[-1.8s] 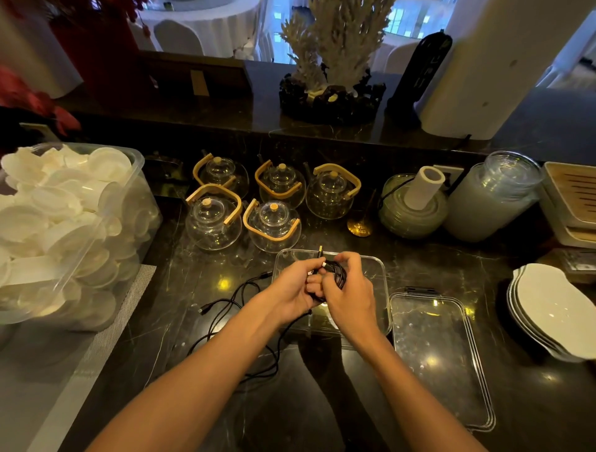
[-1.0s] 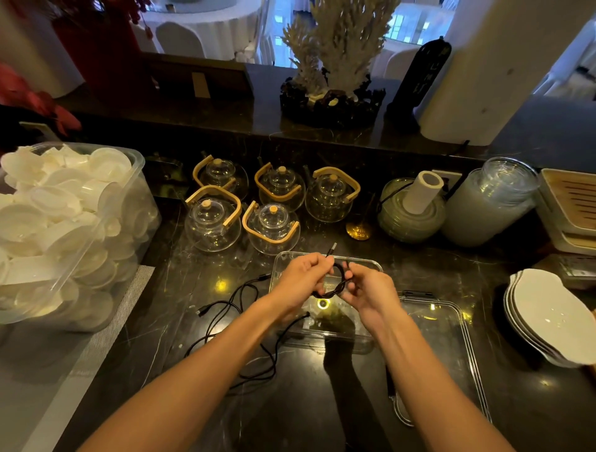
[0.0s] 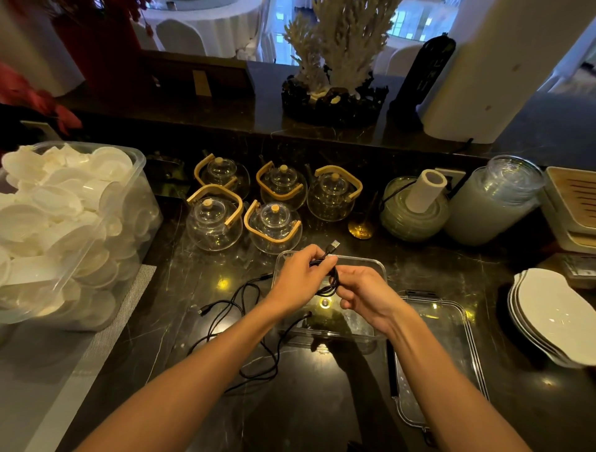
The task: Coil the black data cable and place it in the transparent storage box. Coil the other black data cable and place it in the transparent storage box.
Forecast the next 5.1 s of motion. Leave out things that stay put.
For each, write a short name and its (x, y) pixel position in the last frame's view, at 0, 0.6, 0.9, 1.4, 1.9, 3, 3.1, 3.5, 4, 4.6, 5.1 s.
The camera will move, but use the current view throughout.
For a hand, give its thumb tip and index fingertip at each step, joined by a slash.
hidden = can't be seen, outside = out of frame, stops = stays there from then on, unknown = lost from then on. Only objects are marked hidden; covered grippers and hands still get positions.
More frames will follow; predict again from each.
black data cable: (328, 280) (321, 281) (323, 284) (324, 288) (340, 296) (332, 287) stops
black data cable: (267, 349) (267, 349) (267, 349) (267, 349) (267, 349) (267, 349) (267, 349) (267, 349) (262, 352) (260, 316) (255, 215)
left hand: (334, 257)/(328, 269) (326, 254)/(329, 267) (330, 257)/(328, 276) (325, 270)/(318, 289) (340, 282)/(338, 290) (303, 266)/(304, 259) (282, 267)/(284, 260) (249, 332)/(248, 325) (257, 350)/(256, 346) (243, 305)/(245, 342) (222, 281)/(214, 301)
right hand: (335, 277)/(317, 274) (338, 276)/(333, 266) (329, 277)/(333, 268) (338, 272)/(338, 271) (348, 284)/(350, 284) (328, 279)/(330, 276) (308, 286)/(309, 277) (279, 339)/(272, 320) (298, 349)/(286, 338) (288, 284)/(292, 284) (347, 150)/(341, 172)

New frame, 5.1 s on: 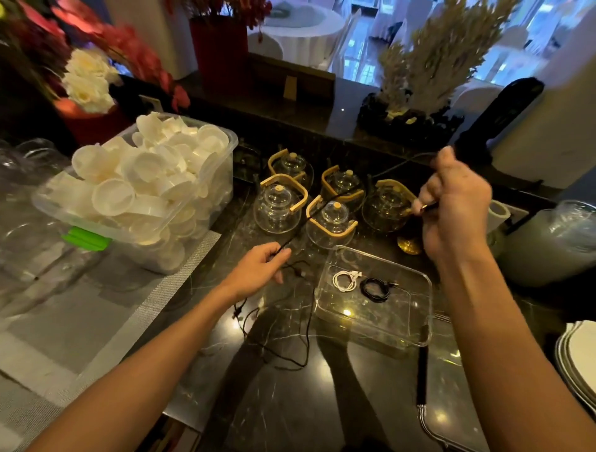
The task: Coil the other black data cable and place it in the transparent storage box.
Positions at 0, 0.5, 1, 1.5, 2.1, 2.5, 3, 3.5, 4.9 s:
black data cable: (335, 199) (363, 212) (390, 241) (390, 247) (351, 331) (353, 317) (365, 306) (367, 290) (356, 271)
left hand: (291, 251)/(278, 267) (326, 226)/(342, 267) (341, 192)/(360, 196) (311, 176)/(325, 190) (389, 208)/(401, 229) (398, 234)/(401, 239) (369, 216)/(390, 227) (372, 211)/(399, 221) (349, 203)/(370, 210)
right hand: (442, 153)/(434, 169) (449, 154)/(432, 169) (439, 257)/(431, 269) (479, 281)/(489, 296) (368, 266)/(361, 279) (383, 262)/(370, 278) (358, 287)/(358, 308) (369, 296)/(357, 311) (372, 300)/(376, 338)

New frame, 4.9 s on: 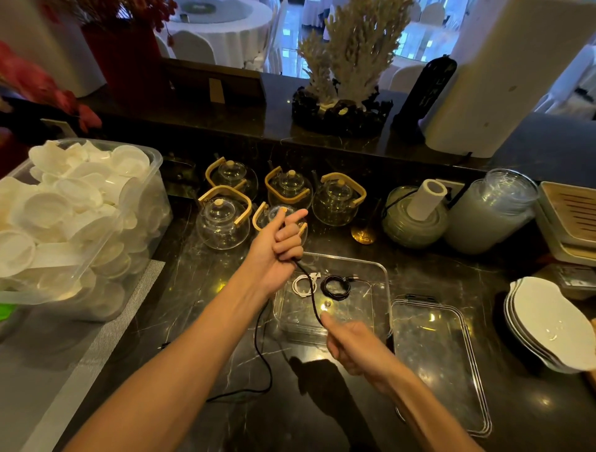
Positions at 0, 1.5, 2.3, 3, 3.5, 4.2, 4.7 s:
black data cable: (307, 280) (313, 277) (331, 275) (329, 283) (331, 289) (327, 295) (343, 293)
left hand: (285, 213)/(309, 215) (312, 239)/(321, 254) (326, 246)/(325, 266) (326, 250)/(327, 276) (328, 251)/(328, 280) (323, 261)/(324, 290) (345, 260)/(342, 287)
right hand: (325, 310)/(334, 348) (342, 283)/(334, 289) (344, 287)/(332, 289) (343, 287)/(326, 285) (331, 291)/(322, 289) (338, 281)/(335, 274) (363, 283)/(352, 285)

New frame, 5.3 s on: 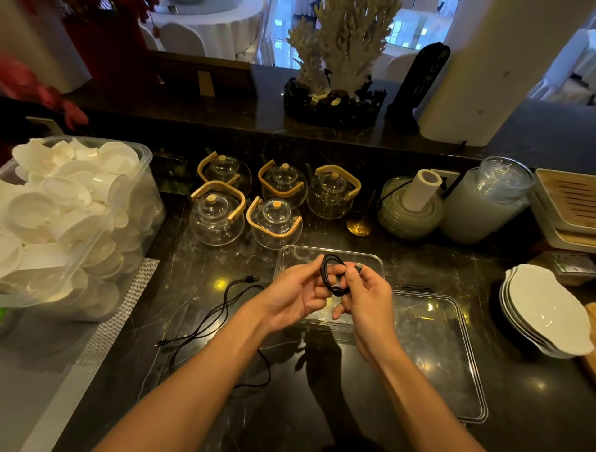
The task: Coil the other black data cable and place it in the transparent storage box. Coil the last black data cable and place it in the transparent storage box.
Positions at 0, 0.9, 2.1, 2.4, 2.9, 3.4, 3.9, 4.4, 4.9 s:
black data cable: (335, 275) (336, 277) (315, 287) (304, 300) (304, 312) (295, 306) stops
black data cable: (214, 322) (214, 322) (214, 322) (214, 322) (214, 322) (214, 322) (214, 322) (203, 344) (196, 344)
left hand: (325, 260)/(346, 272) (330, 271)/(341, 272) (309, 280)/(309, 274) (296, 288)/(291, 288) (292, 288)/(299, 280) (267, 256)/(271, 254) (211, 322)/(198, 302) (210, 333)/(207, 324) (207, 297)/(219, 308)
right hand: (348, 267)/(335, 268) (349, 270)/(337, 271) (326, 286)/(322, 286) (316, 299)/(315, 299) (310, 309)/(310, 310) (314, 290)/(317, 290) (242, 311)/(241, 301) (226, 304)/(227, 313) (215, 308)/(214, 315)

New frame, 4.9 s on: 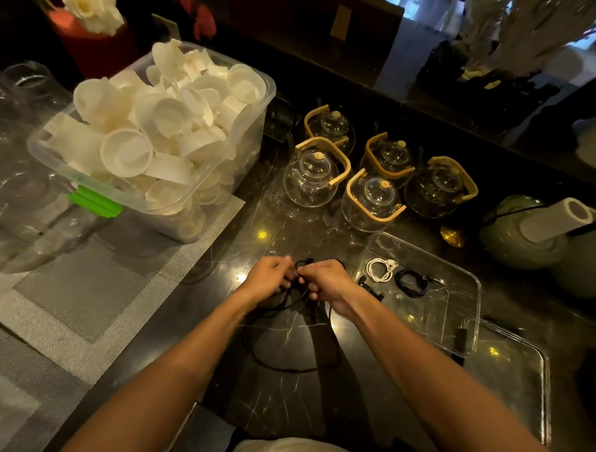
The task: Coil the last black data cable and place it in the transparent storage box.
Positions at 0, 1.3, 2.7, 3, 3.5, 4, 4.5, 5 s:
black data cable: (293, 308) (534, 310) (496, 354) (491, 369) (473, 348) (474, 317) (500, 324) (494, 319)
left hand: (290, 256)/(298, 271) (497, 211)/(538, 235) (451, 226)/(464, 235) (461, 201)/(496, 223) (463, 253)/(513, 300) (418, 228)/(463, 249) (486, 239)/(519, 268) (451, 242)/(463, 280)
right hand: (298, 271)/(296, 277) (473, 296)/(472, 330) (493, 253)/(478, 262) (431, 292)/(419, 310) (455, 263)/(461, 273) (448, 273)/(427, 290) (448, 302)/(462, 326) (465, 255)/(456, 275)

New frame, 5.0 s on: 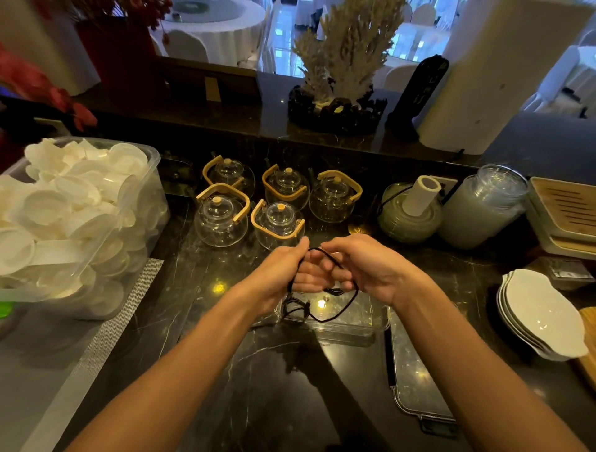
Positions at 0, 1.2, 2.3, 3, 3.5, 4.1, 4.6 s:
black data cable: (315, 284) (302, 276) (311, 274) (322, 266) (315, 281) (317, 278) (342, 292)
left hand: (312, 237)/(331, 264) (302, 234)/(326, 255) (316, 246)/(333, 270) (326, 238)/(352, 249) (325, 254)/(342, 277) (327, 243)/(341, 262) (329, 264)/(337, 278)
right hand: (319, 245)/(315, 262) (309, 257)/(303, 279) (330, 241)/(327, 262) (325, 296)/(344, 312) (333, 263)/(328, 271) (349, 264)/(334, 259) (387, 247)/(376, 246)

